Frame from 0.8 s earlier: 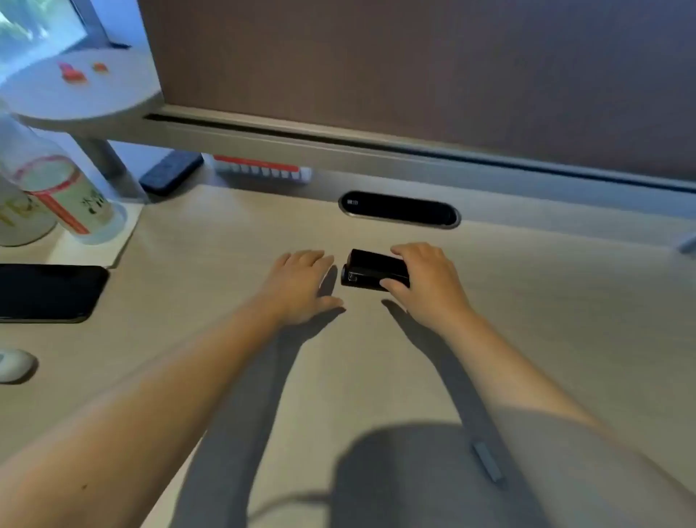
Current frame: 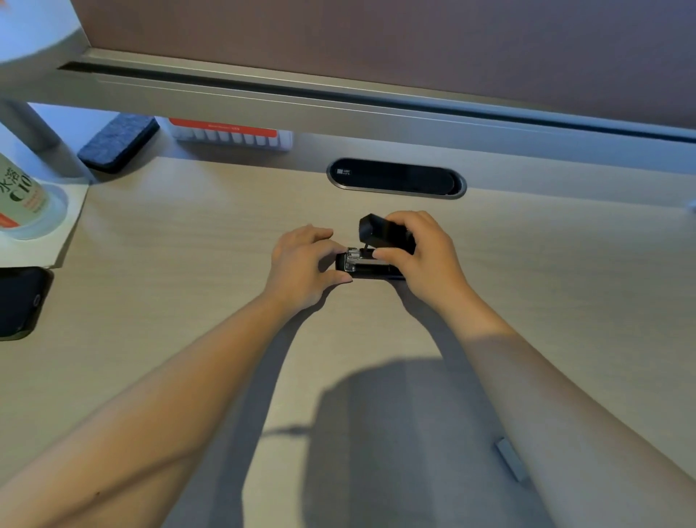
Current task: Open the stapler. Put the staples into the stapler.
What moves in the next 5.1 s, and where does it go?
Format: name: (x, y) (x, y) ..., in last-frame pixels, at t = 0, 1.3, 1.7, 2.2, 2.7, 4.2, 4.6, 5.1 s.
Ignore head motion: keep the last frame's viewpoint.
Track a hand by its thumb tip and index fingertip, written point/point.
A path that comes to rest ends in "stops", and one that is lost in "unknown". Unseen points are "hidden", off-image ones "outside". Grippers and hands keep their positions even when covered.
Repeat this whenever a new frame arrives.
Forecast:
black stapler: (376, 255) (435, 311) (445, 361) (441, 416) (409, 527) (408, 521) outside outside
silver strip of staples: (512, 459) (512, 459) (512, 455) (477, 499) outside hidden hidden hidden
left hand: (348, 275)/(342, 251) (363, 320)/(355, 301) (375, 367)/(369, 336) (373, 420)/(364, 384) (358, 525)/(358, 471) (360, 522)/(357, 469) (325, 498)/(326, 448) (330, 500)/(329, 444)
right hand: (374, 246)/(376, 224) (461, 400)/(482, 361) (488, 454)/(513, 426) (482, 494)/(474, 470) outside/(404, 504) outside/(391, 522) outside/(501, 518) outside

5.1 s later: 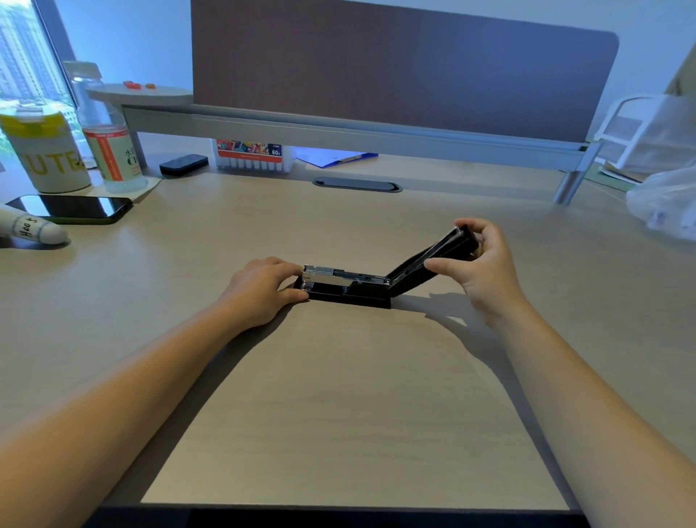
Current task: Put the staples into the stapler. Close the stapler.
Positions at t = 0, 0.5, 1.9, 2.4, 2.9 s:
black stapler: (370, 286) (359, 274) (362, 278) (358, 244) (356, 205)
left hand: (307, 287)/(307, 266) (322, 286)/(322, 265) (338, 282)/(321, 267) (329, 252)/(319, 242) (333, 210)/(324, 210)
right hand: (421, 263)/(448, 225) (352, 255)/(345, 219) (386, 295)/(397, 282) (383, 256)/(389, 253) (376, 215)/(382, 216)

